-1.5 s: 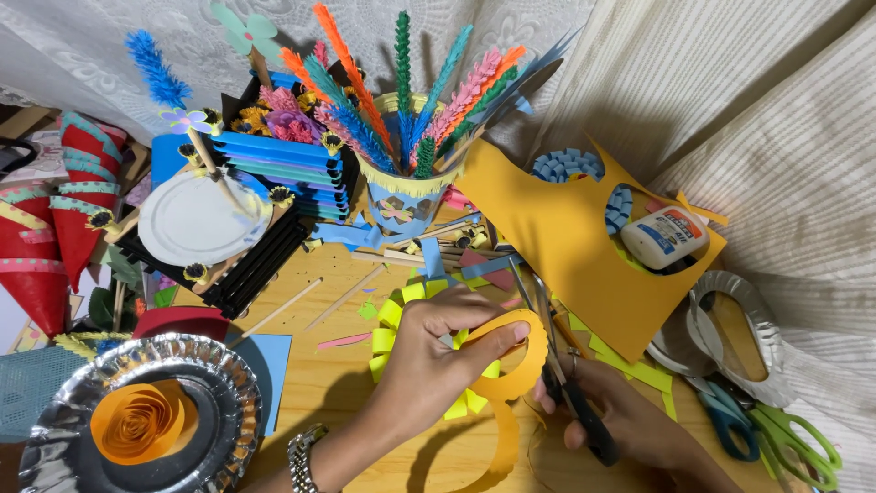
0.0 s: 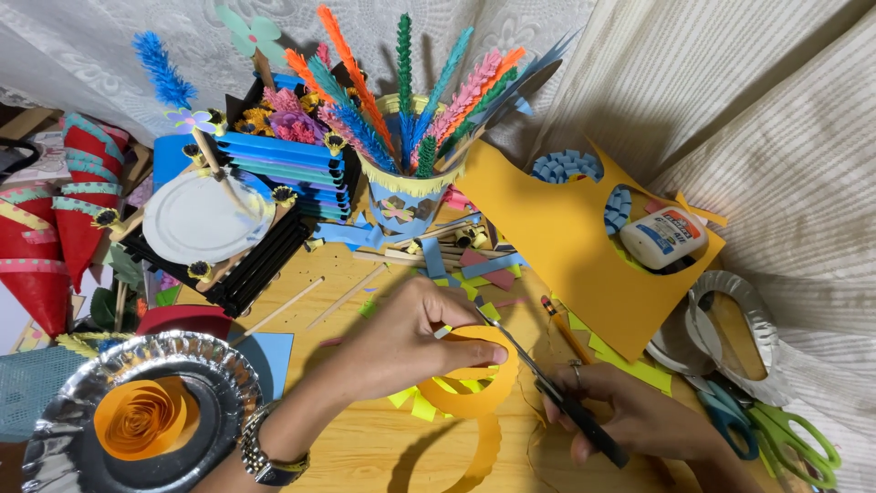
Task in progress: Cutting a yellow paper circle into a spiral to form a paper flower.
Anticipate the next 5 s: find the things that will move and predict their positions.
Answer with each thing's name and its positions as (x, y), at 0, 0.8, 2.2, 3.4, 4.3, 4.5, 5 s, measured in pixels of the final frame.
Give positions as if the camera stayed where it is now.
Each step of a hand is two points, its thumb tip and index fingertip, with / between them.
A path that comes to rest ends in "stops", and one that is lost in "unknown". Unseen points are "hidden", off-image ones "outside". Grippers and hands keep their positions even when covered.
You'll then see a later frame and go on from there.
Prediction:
yellow paper spiral: (486, 398) (522, 389) (484, 421) (515, 383) (501, 396) (494, 403) (483, 419)
left hand: (507, 355)/(440, 364) (536, 334)/(539, 352) (503, 382)/(483, 400) (526, 331)/(512, 358) (523, 341)/(446, 364) (515, 354)/(438, 365) (504, 378)/(496, 385)
right hand: (565, 456)/(555, 422) (580, 437)/(550, 414) (557, 466)/(549, 428) (569, 437)/(541, 406) (571, 442)/(539, 412) (561, 455)/(548, 421) (562, 467)/(551, 427)

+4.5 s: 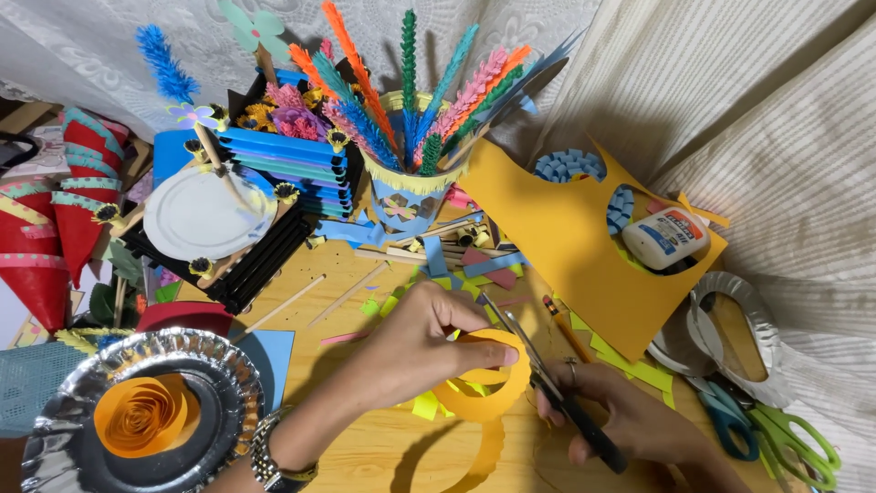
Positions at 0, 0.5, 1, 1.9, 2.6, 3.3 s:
yellow paper spiral: (498, 403) (486, 419) (490, 405) (498, 384) (526, 374) (512, 380)
black-handled scissors: (554, 388) (549, 398) (553, 392) (556, 386) (555, 370) (558, 374)
left hand: (519, 354)/(442, 364) (508, 377)/(500, 385) (507, 363)/(508, 366) (519, 340)/(465, 365) (532, 325)/(509, 364) (527, 334)/(507, 364)
right hand: (564, 455)/(551, 420) (565, 467)/(554, 427) (554, 460)/(551, 420) (560, 454)/(552, 416) (569, 433)/(537, 401) (569, 439)/(547, 406)

